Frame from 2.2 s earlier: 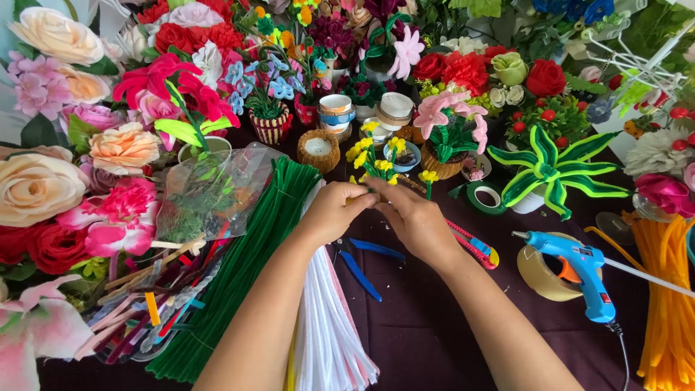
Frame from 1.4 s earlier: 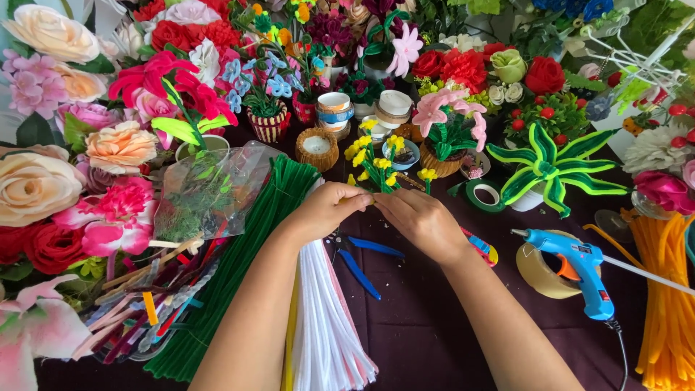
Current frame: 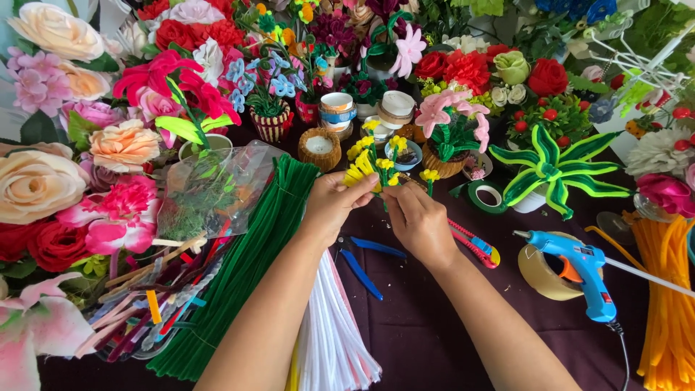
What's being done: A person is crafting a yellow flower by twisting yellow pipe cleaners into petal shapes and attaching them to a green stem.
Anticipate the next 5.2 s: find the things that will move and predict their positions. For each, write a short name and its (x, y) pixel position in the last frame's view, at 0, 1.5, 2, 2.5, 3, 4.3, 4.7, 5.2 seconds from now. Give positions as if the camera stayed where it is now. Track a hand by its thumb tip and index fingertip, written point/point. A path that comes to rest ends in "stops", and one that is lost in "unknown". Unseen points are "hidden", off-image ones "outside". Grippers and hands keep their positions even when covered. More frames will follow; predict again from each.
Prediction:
yellow pipe-cleaner flower with green stem: (367, 177) (391, 190) stops
left hand: (381, 176)/(375, 181) (376, 183)/(377, 195) (380, 187)/(379, 196) (381, 186)/(380, 197) (380, 188)/(382, 187) stops
right hand: (387, 193)/(382, 194) (388, 191)/(394, 189) (391, 193)/(397, 195) (390, 193)/(396, 198) (391, 193)/(399, 201) (388, 191)/(395, 190) (385, 195)/(391, 195) (390, 188)/(398, 194)

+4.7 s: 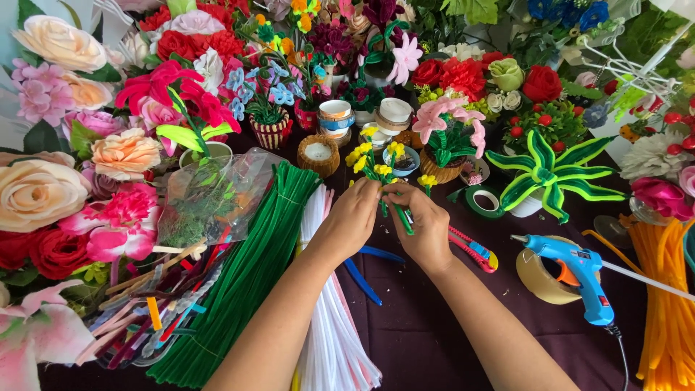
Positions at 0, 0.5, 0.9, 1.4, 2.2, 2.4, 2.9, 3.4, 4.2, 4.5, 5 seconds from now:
yellow pipe-cleaner flower with green stem: (390, 201) (392, 196) (393, 192) (392, 188) (395, 188) (396, 187) (397, 199) (397, 204) (391, 197) stops
left hand: (378, 196)/(382, 193) (377, 196)/(382, 193) (376, 200)/(383, 197) (379, 200)/(382, 201) (388, 194)/(380, 208) (389, 195)/(379, 210) (388, 209)/(386, 229) (386, 208)/(377, 224) (376, 195)/(366, 211) (379, 193)/(370, 211) (380, 192)/(372, 209)
right hand: (384, 199)/(390, 200) (389, 192)/(396, 198) (388, 193)/(397, 196) (395, 191)/(403, 193) (399, 186)/(401, 188) (400, 187)/(399, 187) (401, 195)/(399, 191) (401, 211)/(405, 204) (408, 189)/(406, 180) (399, 195)/(391, 195) (395, 195)/(395, 196)

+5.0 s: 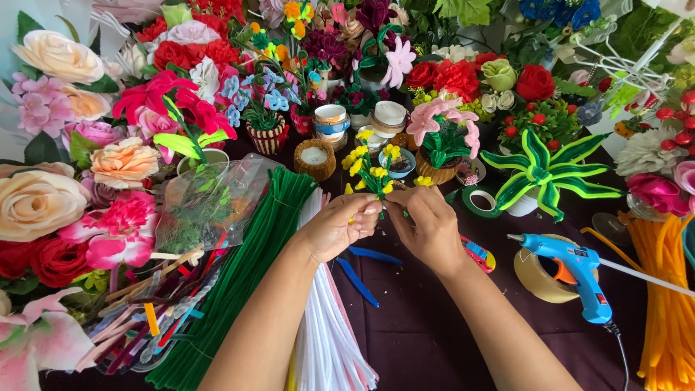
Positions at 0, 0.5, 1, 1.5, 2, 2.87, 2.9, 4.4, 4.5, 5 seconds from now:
left hand: (374, 196)/(367, 213) (376, 197)/(370, 214) (379, 204)/(371, 218) (378, 212)/(372, 232) (379, 204)/(381, 223) (373, 201)/(378, 219) (369, 199)/(376, 216) (372, 214)/(370, 227) (373, 216)/(377, 228) (375, 208)/(368, 225)
right hand: (389, 199)/(388, 199) (391, 198)/(383, 200) (380, 199)/(400, 212) (387, 205)/(380, 207) (392, 195)/(400, 197) (385, 199)/(397, 204) (384, 197)/(403, 204) (389, 210)/(390, 208) (389, 209)/(386, 215) (391, 208)/(384, 205)

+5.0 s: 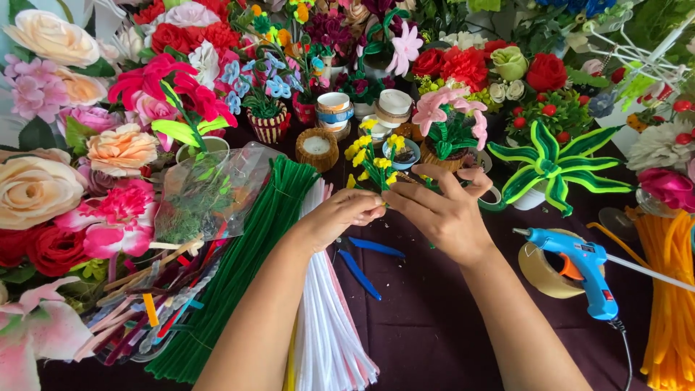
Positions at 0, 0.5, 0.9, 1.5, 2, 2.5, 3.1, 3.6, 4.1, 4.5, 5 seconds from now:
yellow pipe-cleaner flower with green stem: (384, 200) (385, 191) (385, 194) (383, 197) (383, 199) (379, 198) (368, 169) (358, 164) (372, 182) (377, 180) (378, 176)
left hand: (380, 200)/(372, 217) (376, 194)/(372, 212) (381, 200)/(375, 221) (379, 203)/(370, 217) (380, 200)/(368, 215) (373, 201)/(373, 208) (385, 177)/(385, 178) (372, 167)/(372, 179) (382, 188)/(373, 189) (381, 187)/(381, 184) (382, 184)/(385, 183)
right hand: (397, 200)/(389, 198) (390, 192)/(391, 180) (402, 187)/(395, 195) (395, 194)/(391, 198) (399, 200)/(392, 201) (380, 198)/(380, 193) (378, 191)/(376, 192) (372, 197)/(368, 193) (376, 177)/(379, 168) (393, 160)/(395, 159) (398, 171)/(401, 169)

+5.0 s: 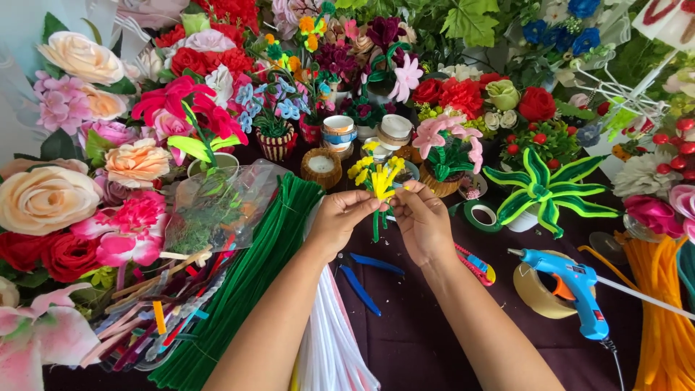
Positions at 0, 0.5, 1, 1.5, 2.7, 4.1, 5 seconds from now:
left hand: (384, 202)/(387, 201) (386, 205)/(388, 205) (383, 204)/(384, 202) (378, 202)/(383, 199) (380, 206)/(385, 205) (368, 184)/(371, 191) (375, 194)/(372, 188)
right hand: (398, 190)/(402, 189) (394, 190)/(388, 191) (397, 194)/(400, 183) (391, 195)/(403, 193) (389, 199)/(386, 195) (379, 200)/(382, 202) (385, 198)/(394, 200)

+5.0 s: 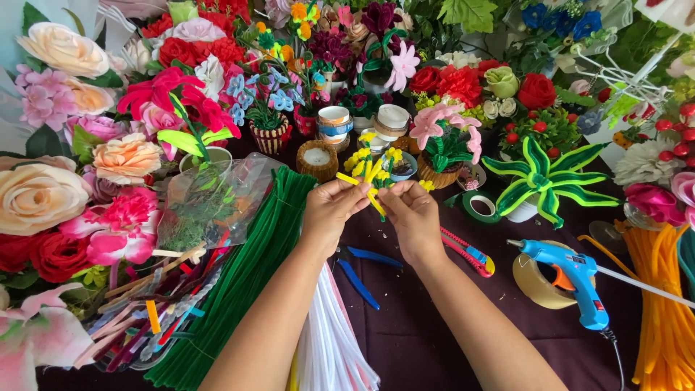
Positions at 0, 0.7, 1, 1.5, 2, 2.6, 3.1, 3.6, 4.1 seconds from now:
left hand: (371, 186)/(368, 181) (377, 190)/(378, 185) (378, 190)/(375, 187) (361, 179)/(366, 176) (369, 183)/(369, 182) (360, 177)/(359, 174) (377, 193)/(373, 180) (389, 200)/(383, 183) (380, 188)/(381, 186)
right hand: (381, 190)/(391, 192) (389, 182)/(392, 176) (387, 185)/(388, 180) (390, 184)/(392, 182) (378, 190)/(379, 191) (368, 202)/(373, 203) (382, 187)/(381, 181) (389, 186)/(385, 183) (384, 188)/(388, 182)

